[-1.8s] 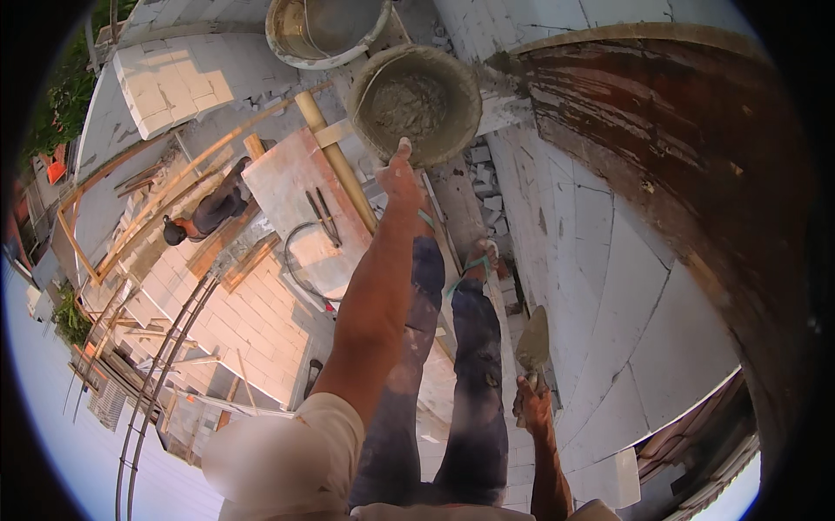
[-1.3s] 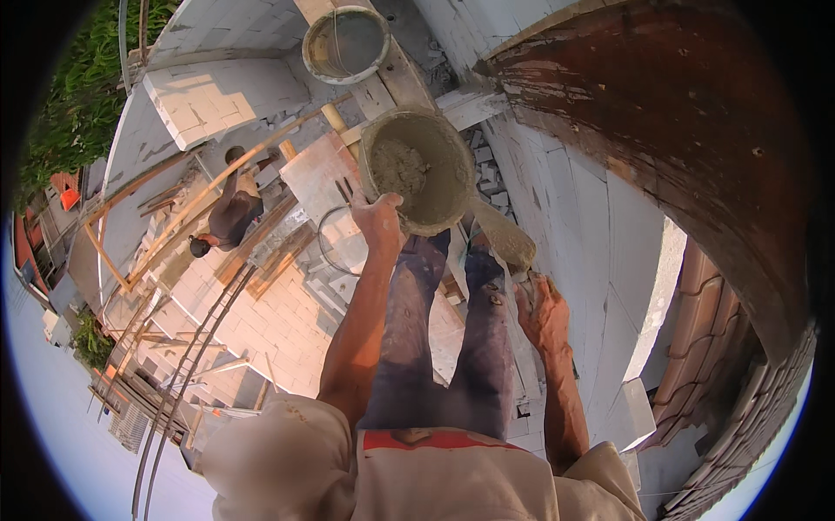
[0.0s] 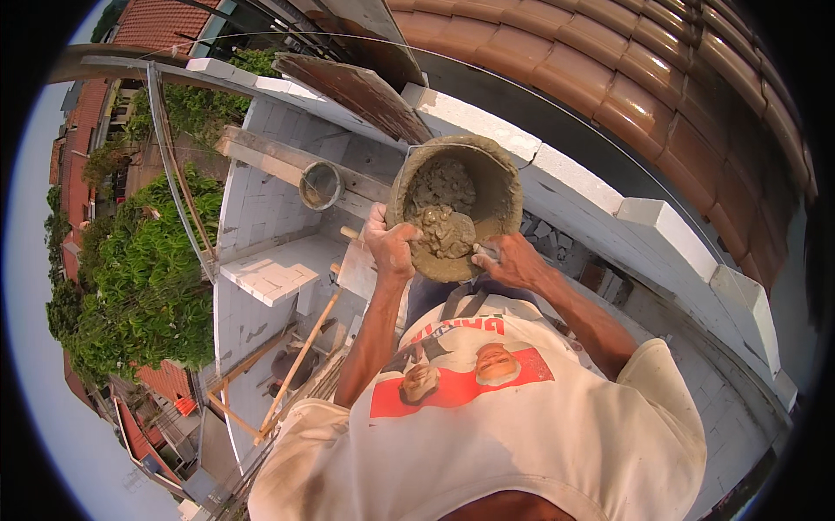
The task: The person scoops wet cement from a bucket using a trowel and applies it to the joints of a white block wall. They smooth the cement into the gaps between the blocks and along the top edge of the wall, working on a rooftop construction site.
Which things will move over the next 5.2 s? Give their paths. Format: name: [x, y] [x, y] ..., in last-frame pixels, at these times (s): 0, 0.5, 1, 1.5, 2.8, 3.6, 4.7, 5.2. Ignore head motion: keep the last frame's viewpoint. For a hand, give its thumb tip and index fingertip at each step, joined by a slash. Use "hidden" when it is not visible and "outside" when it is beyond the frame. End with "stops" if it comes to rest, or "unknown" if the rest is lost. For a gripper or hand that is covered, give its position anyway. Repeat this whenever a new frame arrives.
cement-coated bucket: [455, 206] [445, 205] [415, 217] [390, 244] [379, 189] [398, 188] [403, 226] [393, 213]
pointed masonry trowel: [450, 236] [452, 222] [456, 197] [410, 81] [412, 158] [400, 218] [435, 88] [432, 150]
left hand: [414, 228]/[400, 213] [411, 228]/[401, 212] [389, 244]/[374, 232] [367, 273]/[355, 260] [347, 225]/[339, 214] [365, 226]/[353, 216] [382, 251]/[364, 232] [371, 244]/[358, 229]
right hand: [480, 262]/[483, 251] [491, 253]/[494, 244] [495, 229]/[497, 227] [430, 104]/[432, 93] [462, 202]/[453, 179] [428, 244]/[434, 228] [463, 120]/[468, 118] [470, 195]/[470, 170]

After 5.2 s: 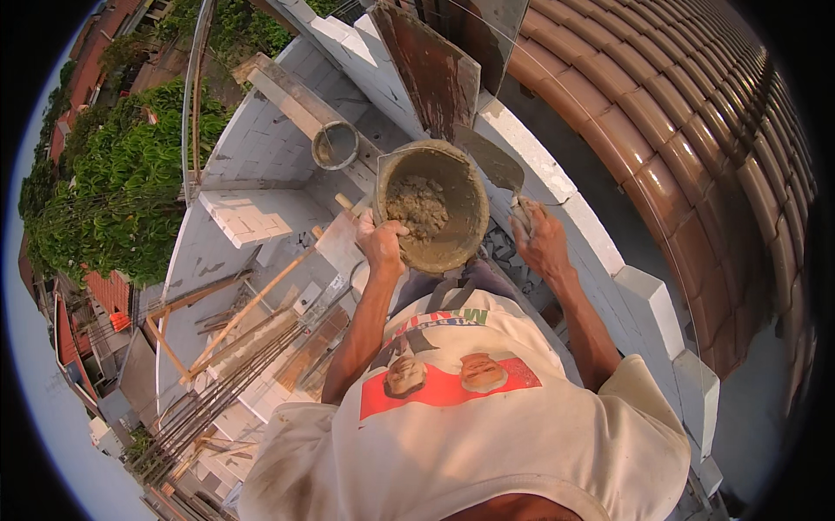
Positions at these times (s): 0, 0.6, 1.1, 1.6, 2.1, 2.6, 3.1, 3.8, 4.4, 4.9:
cement-coated bucket: [432, 204] [434, 173] [461, 175] [472, 174] [451, 187] [418, 223] [437, 193] [441, 156] [437, 156] [449, 162]
pointed masonry trowel: [494, 162] [474, 152] [463, 192] [452, 204] [474, 188] [491, 82] [470, 179] [437, 169] [459, 145] [480, 175]
left hand: [400, 227]/[391, 208] [402, 197]/[396, 188] [410, 214]/[405, 199] [426, 201]/[414, 183] [411, 190]/[403, 184] [392, 238]/[378, 220] [402, 213]/[393, 192] [392, 177]/[378, 167] [398, 187]/[388, 183] [406, 220]/[401, 210]
right hand: [513, 217]/[521, 194] [500, 202]/[499, 182] [495, 227]/[491, 208] [476, 247]/[480, 241] [501, 233]/[509, 243] [505, 118]/[509, 115] [502, 230]/[505, 206] [482, 208]/[478, 186] [486, 191]/[490, 178] [502, 213]/[497, 191]

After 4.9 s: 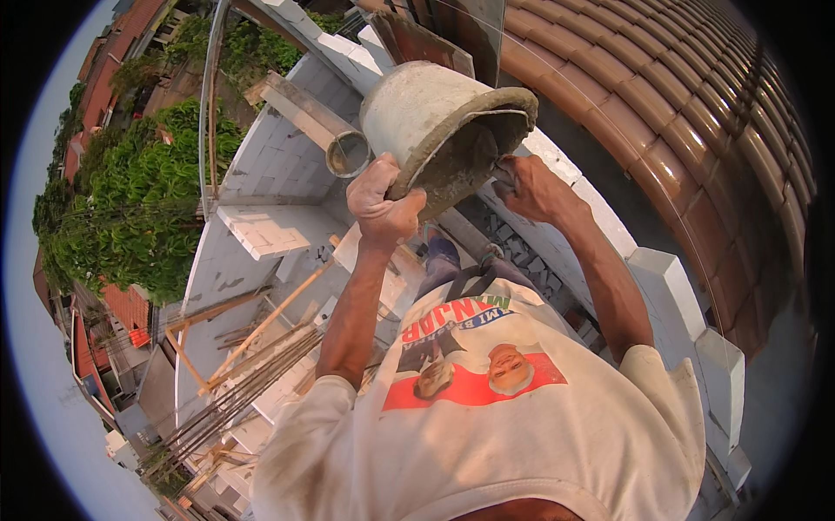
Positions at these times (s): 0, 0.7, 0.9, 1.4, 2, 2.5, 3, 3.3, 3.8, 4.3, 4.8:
cement-coated bucket: [446, 135] [473, 160] [469, 165] [423, 225] [429, 188] [447, 156] [450, 154] [451, 151] [451, 144] [455, 137] [462, 159]
pointed masonry trowel: [480, 154] [457, 190] [462, 185] [514, 113] [488, 152] [456, 174] [476, 134] [476, 132] [458, 157] [474, 154] [444, 188]
left hand: [410, 193]/[406, 181] [428, 168]/[421, 168] [424, 165]/[418, 161] [397, 237]/[382, 229] [397, 211]/[384, 193] [406, 177]/[395, 166] [413, 173]/[403, 164] [416, 171]/[406, 164] [417, 167]/[407, 162] [424, 181]/[416, 172] [423, 185]/[412, 173]
right hand: [504, 187]/[498, 168] [481, 233]/[491, 237] [490, 225]/[500, 232] [522, 148]/[528, 155] [515, 211]/[516, 184] [505, 208]/[501, 189] [501, 185]/[499, 164] [499, 181]/[497, 164] [503, 184]/[499, 168] [500, 201]/[497, 183] [478, 232]/[477, 224]

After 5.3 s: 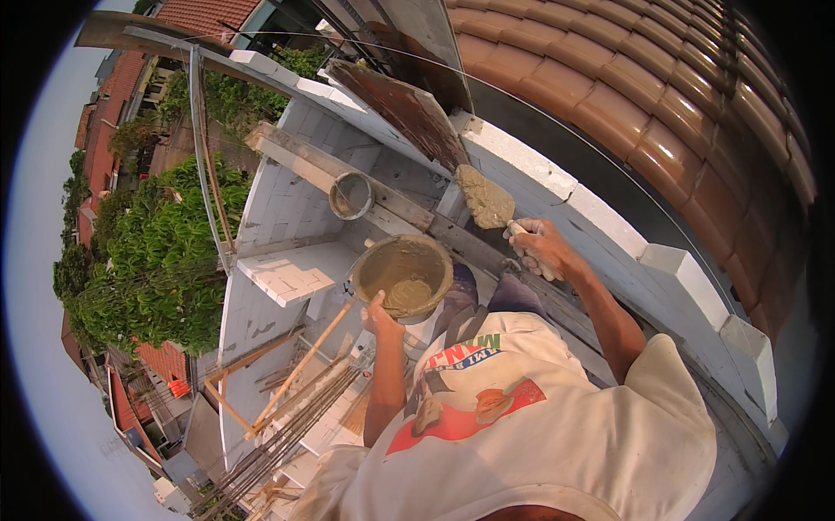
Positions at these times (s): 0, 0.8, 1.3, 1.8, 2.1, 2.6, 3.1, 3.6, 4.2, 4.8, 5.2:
cement-coated bucket: [402, 277] [406, 343] [431, 342] [389, 350] [330, 336] hidden hidden hidden hidden hidden hidden
pointed masonry trowel: [487, 201] [519, 251] [496, 241] [476, 232] [475, 229] [466, 240] [530, 30] outside [550, 133] [542, 139] [542, 139]
left hand: [382, 291]/[374, 291] [399, 359]/[403, 363] [434, 356]/[439, 356] [390, 362]/[392, 365] [340, 357]/[343, 357] [409, 291]/[412, 298] [292, 59]/[288, 49] outside outside outside unknown
right hand: [513, 239]/[512, 240] [532, 279]/[538, 278] [517, 258]/[522, 254] [501, 245]/[505, 240] [497, 249]/[505, 246] [481, 281]/[495, 277] [499, 121]/[519, 125] outside [534, 180]/[553, 162] [535, 190]/[553, 165] [537, 188]/[553, 163]

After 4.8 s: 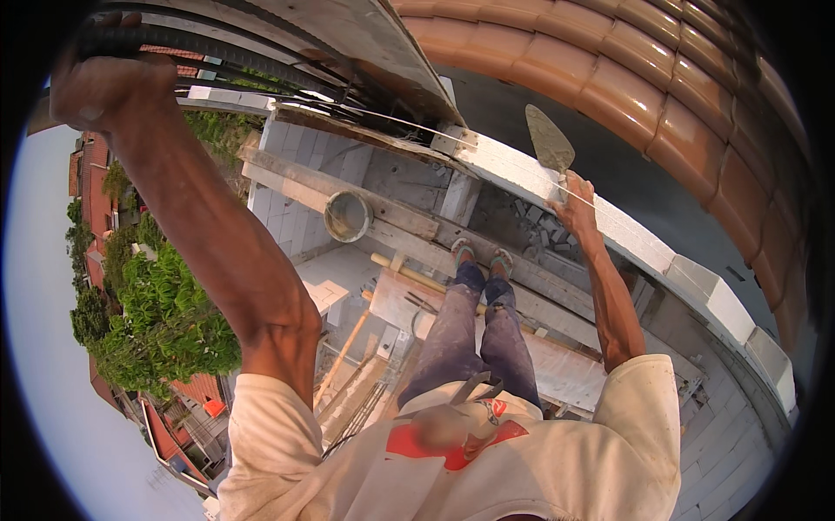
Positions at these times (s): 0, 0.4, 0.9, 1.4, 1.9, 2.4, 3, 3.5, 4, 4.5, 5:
pointed masonry trowel: [551, 142] [550, 142] [548, 143] [551, 140] [574, 157] [562, 275] [515, 302] [477, 284] [467, 271] [470, 286] [473, 276]
right hand: [548, 204]/[566, 172] [549, 200]/[566, 170] [551, 203]/[565, 171] [551, 202]/[566, 171] [559, 217]/[583, 189] [552, 324]/[569, 311] [509, 339]/[516, 344] [467, 322]/[472, 322] [457, 309]/[460, 308] [458, 319]/[463, 317] [462, 313]/[463, 312]

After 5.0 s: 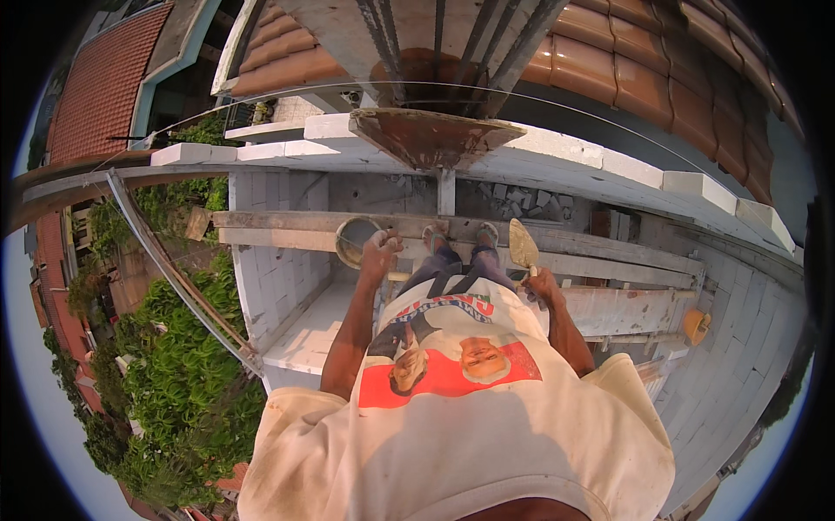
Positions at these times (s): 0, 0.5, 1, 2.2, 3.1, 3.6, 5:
pointed masonry trowel: [523, 246] [531, 251] [531, 255] [571, 120] [567, 122] [566, 119] [559, 277]
left hand: [395, 241]/[395, 234] [418, 273]/[414, 277] [412, 284]/[413, 275] [589, 75]/outside outside [723, 39]/outside [467, 155]/[451, 122]
right hand: [527, 281]/[527, 280] [532, 287]/[534, 282] [531, 288]/[532, 286] [563, 155]/[572, 149] [568, 157]/[576, 153] [566, 156]/[574, 150] [554, 302]/[557, 310]

